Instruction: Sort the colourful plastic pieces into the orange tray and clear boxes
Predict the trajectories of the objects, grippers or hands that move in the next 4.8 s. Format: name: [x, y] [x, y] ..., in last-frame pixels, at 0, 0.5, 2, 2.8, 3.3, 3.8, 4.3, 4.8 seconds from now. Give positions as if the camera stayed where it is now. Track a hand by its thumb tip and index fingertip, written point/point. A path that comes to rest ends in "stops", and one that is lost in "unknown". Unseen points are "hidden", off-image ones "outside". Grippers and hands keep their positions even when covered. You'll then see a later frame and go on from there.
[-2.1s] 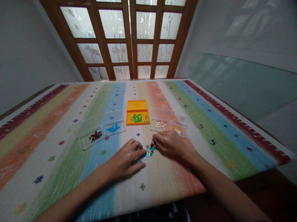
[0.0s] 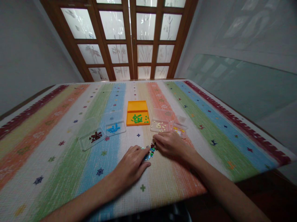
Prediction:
small blue plastic pieces: [148, 157] [149, 158] hidden hidden hidden hidden hidden [116, 127]
left hand: [149, 162]/[153, 151] [148, 163]/[152, 162] [147, 163]/[155, 162] [143, 161]/[148, 168] [147, 162]/[147, 168] [147, 163]/[147, 169] [147, 160]/[150, 167] [117, 126]/[116, 124]

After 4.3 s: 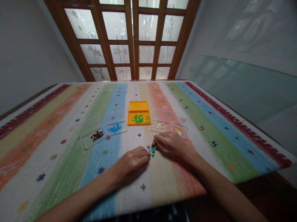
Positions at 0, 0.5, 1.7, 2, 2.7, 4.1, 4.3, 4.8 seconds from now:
left hand: [148, 160]/[150, 166] [119, 125]/[117, 124] [113, 124]/[113, 122] [113, 122]/[113, 120] [126, 142]/[119, 152] [125, 145]/[120, 153] stops
right hand: [158, 142]/[159, 145] [158, 142]/[159, 146] [158, 143]/[158, 146] [158, 143]/[159, 146] [158, 140]/[156, 143] [160, 148]/[158, 149] [159, 155]/[152, 157] [158, 157]/[154, 161]

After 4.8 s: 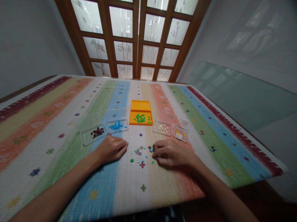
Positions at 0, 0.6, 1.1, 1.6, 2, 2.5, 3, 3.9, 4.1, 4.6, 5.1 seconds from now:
green square plastic piece: [155, 157] [155, 158] [155, 157] [155, 157] hidden hidden hidden [160, 155] [158, 154] [157, 154] [147, 120]
right hand: [159, 158]/[154, 162] [159, 158]/[152, 158] [159, 156]/[153, 159] [157, 153]/[154, 156] [158, 166]/[152, 167] [152, 164]/[151, 166] [158, 161]/[157, 163] [163, 157]/[162, 160] [161, 159]/[163, 163] [159, 155]/[157, 157] [146, 121]/[146, 122]

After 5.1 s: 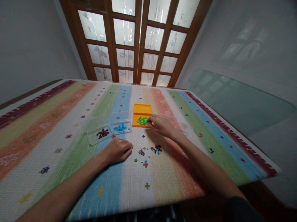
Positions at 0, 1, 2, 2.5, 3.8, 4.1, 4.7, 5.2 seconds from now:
right hand: [149, 123]/[148, 125] [150, 145]/[146, 145] [142, 165]/[142, 165] [145, 159]/[147, 157] [138, 167]/[136, 158] [141, 163]/[134, 157] [135, 164]/[134, 163] [139, 162]/[137, 167]

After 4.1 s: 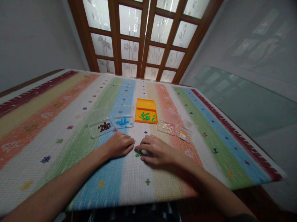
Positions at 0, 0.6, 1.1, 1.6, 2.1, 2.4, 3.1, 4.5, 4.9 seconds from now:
green square plastic piece: [137, 155] hidden hidden hidden hidden [149, 112] [148, 114] hidden hidden
right hand: [142, 158]/[136, 152] [136, 159]/[135, 158] [140, 157]/[138, 162] [137, 158]/[134, 160] [147, 137]/[141, 138] [152, 113]/[149, 114] [152, 115]/[146, 114] [150, 117]/[149, 122] [149, 117]/[148, 119]

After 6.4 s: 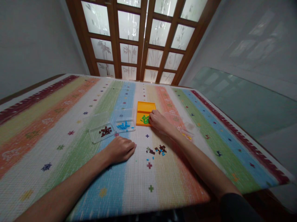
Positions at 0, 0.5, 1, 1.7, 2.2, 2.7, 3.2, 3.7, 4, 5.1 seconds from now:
right hand: [150, 117]/[149, 120] [150, 117]/[149, 118] [150, 115]/[149, 116] [158, 145]/[153, 144] [142, 157]/[140, 156] [136, 155]/[138, 157] [156, 115]/[152, 116] [155, 117]/[150, 118] [164, 133]/[159, 135] [163, 147]/[158, 147]

